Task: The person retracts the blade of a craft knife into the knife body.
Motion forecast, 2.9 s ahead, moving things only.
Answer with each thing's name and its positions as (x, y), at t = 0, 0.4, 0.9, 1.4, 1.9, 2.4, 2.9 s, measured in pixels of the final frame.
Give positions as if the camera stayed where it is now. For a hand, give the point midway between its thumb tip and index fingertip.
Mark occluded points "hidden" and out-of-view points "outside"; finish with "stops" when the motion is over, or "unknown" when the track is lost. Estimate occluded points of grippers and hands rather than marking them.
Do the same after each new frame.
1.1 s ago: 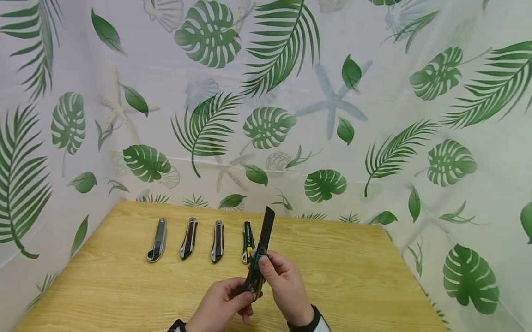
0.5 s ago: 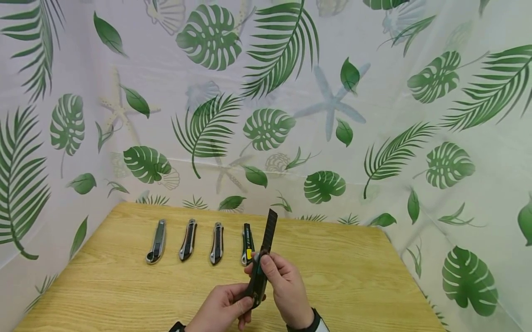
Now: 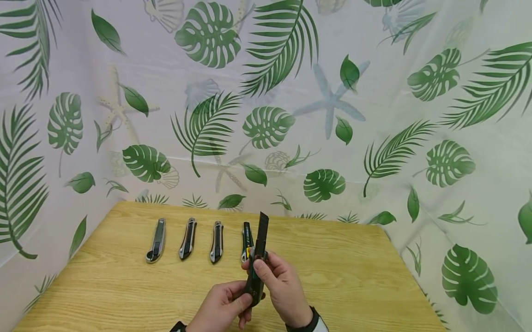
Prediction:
black craft knife with teal slider: (256, 274) (254, 269) (247, 259) (249, 259) (256, 263) (262, 268) hidden
left hand: (266, 282) (265, 277) (261, 267) (262, 268) stops

